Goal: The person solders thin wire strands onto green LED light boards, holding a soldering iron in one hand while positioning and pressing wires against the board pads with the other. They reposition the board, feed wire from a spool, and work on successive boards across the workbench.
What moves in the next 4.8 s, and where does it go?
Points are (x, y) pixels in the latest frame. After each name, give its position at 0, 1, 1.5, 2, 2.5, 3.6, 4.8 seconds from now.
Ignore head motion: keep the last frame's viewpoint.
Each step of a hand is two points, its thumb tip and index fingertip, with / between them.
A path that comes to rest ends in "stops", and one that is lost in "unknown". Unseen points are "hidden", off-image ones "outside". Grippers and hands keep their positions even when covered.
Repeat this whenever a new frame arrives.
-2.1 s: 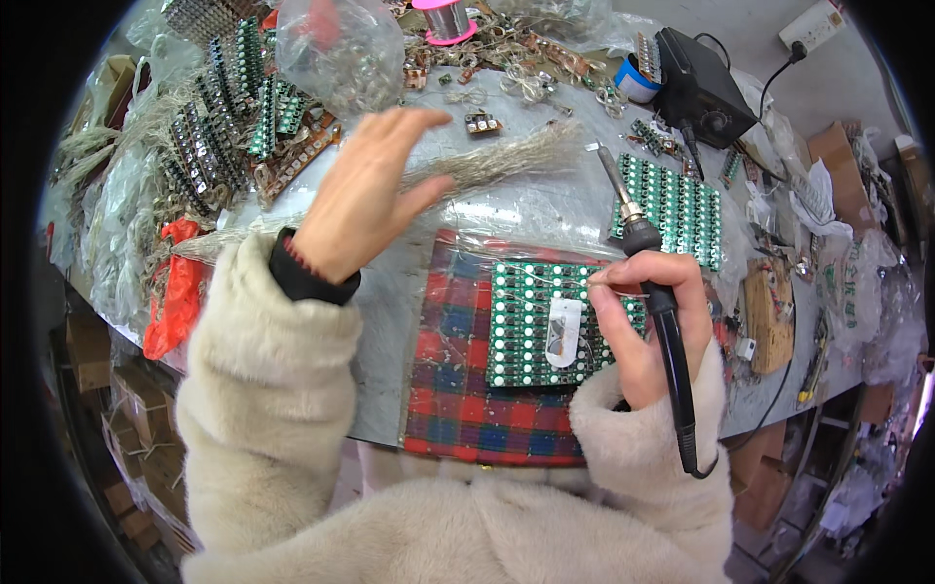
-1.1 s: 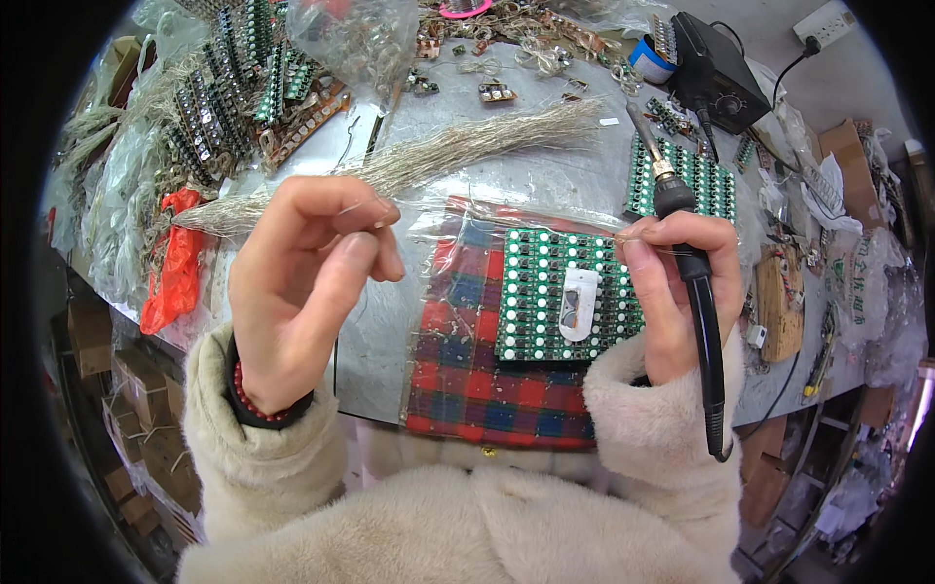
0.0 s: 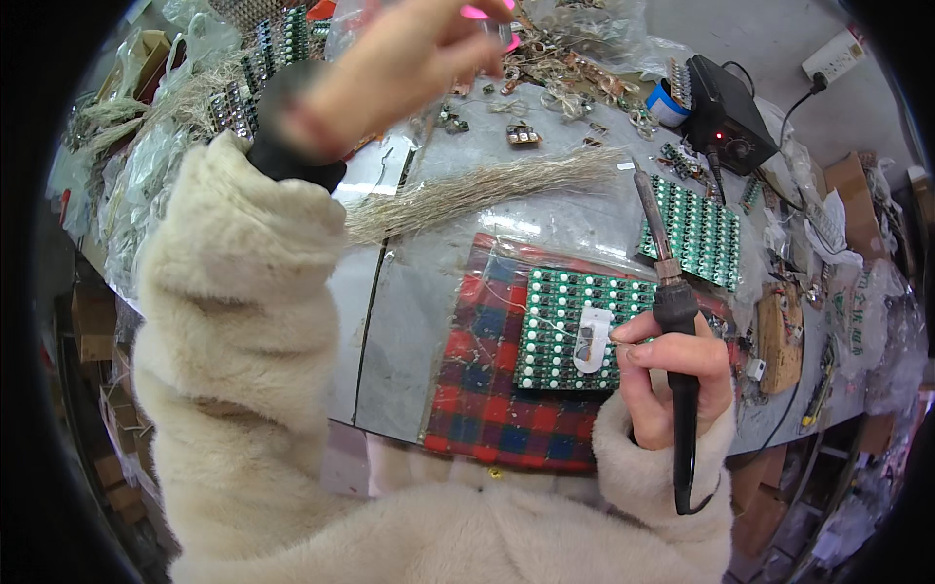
black soldering iron: (676, 321) (688, 339) (685, 347) (650, 343) (643, 338) (649, 366) (646, 334)
thin silver wire strand: (570, 327) (602, 348) (604, 361) (526, 351) (535, 345) (572, 390) (527, 352)
left hand: (486, 35)/(501, 24) (575, 358)/(568, 343) (577, 369)/(572, 355) (546, 352)/(532, 348) (543, 345)/(529, 340) (557, 407)/(554, 388) (546, 353)/(535, 353)
right hand: (618, 353)/(649, 351) (618, 369)/(668, 338) (612, 380)/(662, 358) (592, 380)/(618, 340) (588, 380)/(611, 339) (594, 404)/(619, 388) (590, 387)/(614, 330)

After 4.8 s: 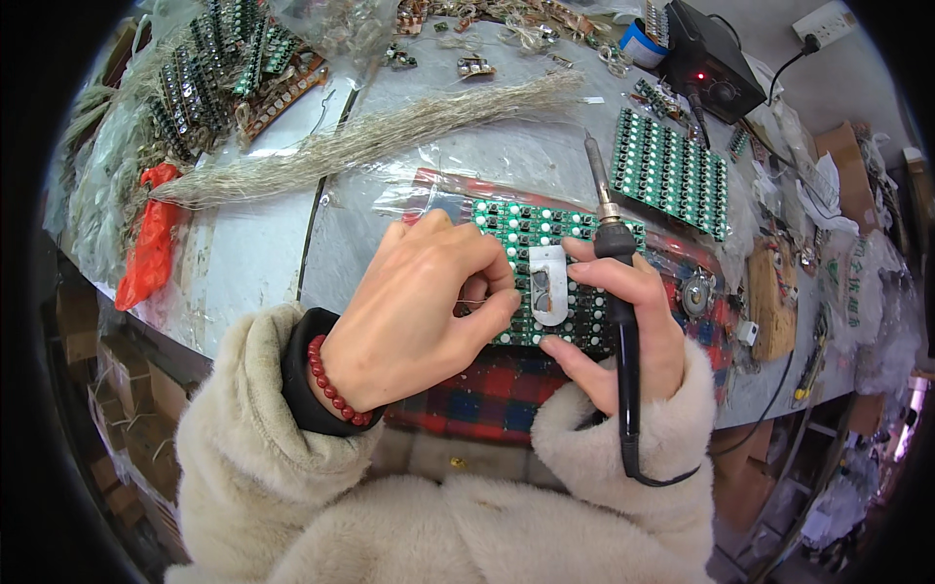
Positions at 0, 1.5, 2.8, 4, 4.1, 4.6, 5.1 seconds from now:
black soldering iron: (619, 280) (645, 302) (695, 319) (644, 298) (664, 291) (619, 279) (621, 278)
thin silver wire strand: (475, 302) (579, 315) hidden (513, 319) (502, 309) (506, 292) (503, 295)
left hand: (498, 303)/(484, 303) (559, 325)/(555, 304) (610, 329)/(578, 306) (527, 334)/(516, 320) (521, 323)/(511, 310) (515, 297)/(502, 283) (510, 301)/(499, 288)
right hand: (555, 346)/(577, 273) (584, 333)/(601, 325) (621, 351)/(665, 345) (576, 336)/(614, 310) (582, 331)/(621, 296) (560, 341)/(584, 269) (555, 346)/(588, 269)

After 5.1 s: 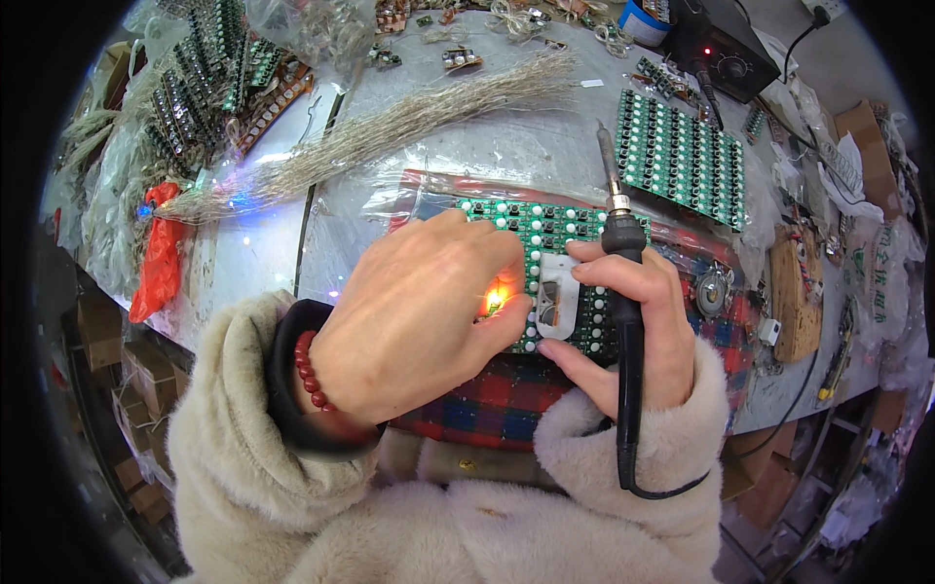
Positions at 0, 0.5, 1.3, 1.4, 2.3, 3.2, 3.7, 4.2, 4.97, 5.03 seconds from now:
black soldering iron: (624, 277) (707, 307) (648, 280) (647, 286) (607, 294) (601, 291) stops
white plastic battery holder: (557, 296) (587, 282) stops
thin silver wire strand: (495, 299) (419, 253) (423, 231) (425, 233) (436, 237) stops
left hand: (502, 306)/(491, 292) (420, 264)/(407, 250) (424, 245)/(411, 233) (426, 246)/(411, 234) (436, 250)/(422, 235) (437, 247)/(422, 232) unknown
right hand: (557, 351)/(585, 270) (715, 387)/(705, 322) (667, 296)/(707, 255) (660, 296)/(705, 257) (585, 301)/(671, 271) (575, 300)/(666, 271) (567, 298)/(664, 270) (561, 296)/(660, 273) (568, 301)/(665, 271) (570, 301)/(668, 271)

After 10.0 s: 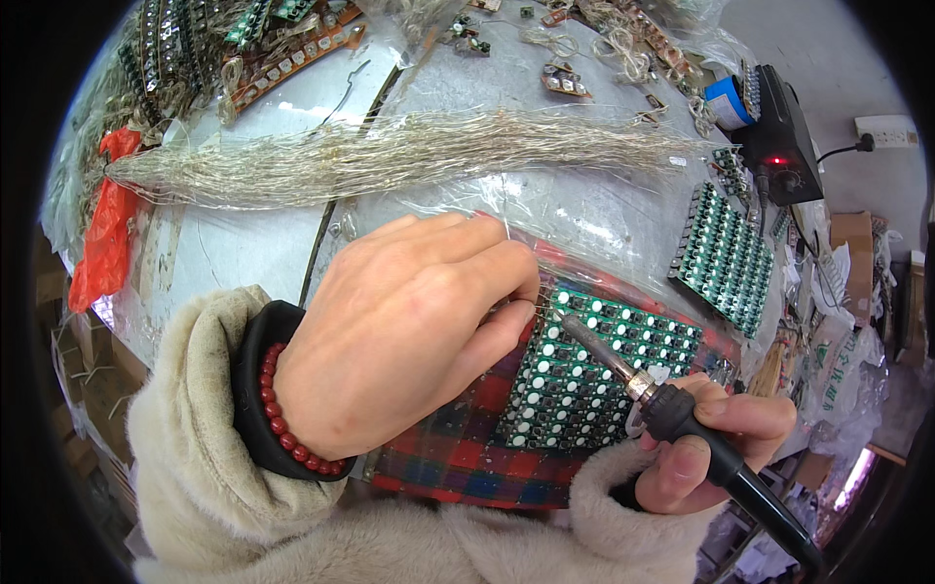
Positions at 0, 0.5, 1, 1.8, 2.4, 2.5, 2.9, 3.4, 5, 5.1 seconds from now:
right hand: (686, 459)/(721, 405) (683, 458)/(720, 401) (682, 459)/(723, 401) (688, 459)/(727, 400) (684, 462)/(726, 401) (685, 461)/(726, 399) (675, 456)/(719, 398) (723, 439)/(737, 398) (712, 435)/(722, 395) (712, 432)/(719, 394)

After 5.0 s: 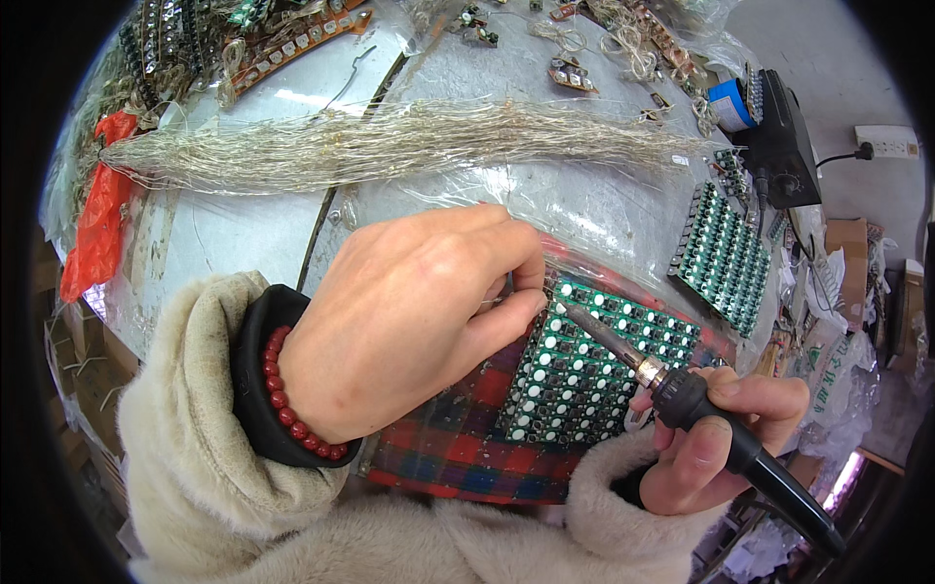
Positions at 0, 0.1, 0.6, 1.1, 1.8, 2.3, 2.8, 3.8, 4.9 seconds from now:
right hand: (717, 432)/(721, 393) (718, 429)/(719, 392) (720, 427)/(725, 393) (717, 432)/(726, 393) (706, 440)/(725, 388) (697, 439)/(721, 388) (714, 438)/(720, 388) (701, 444)/(717, 391) (709, 444)/(731, 390)

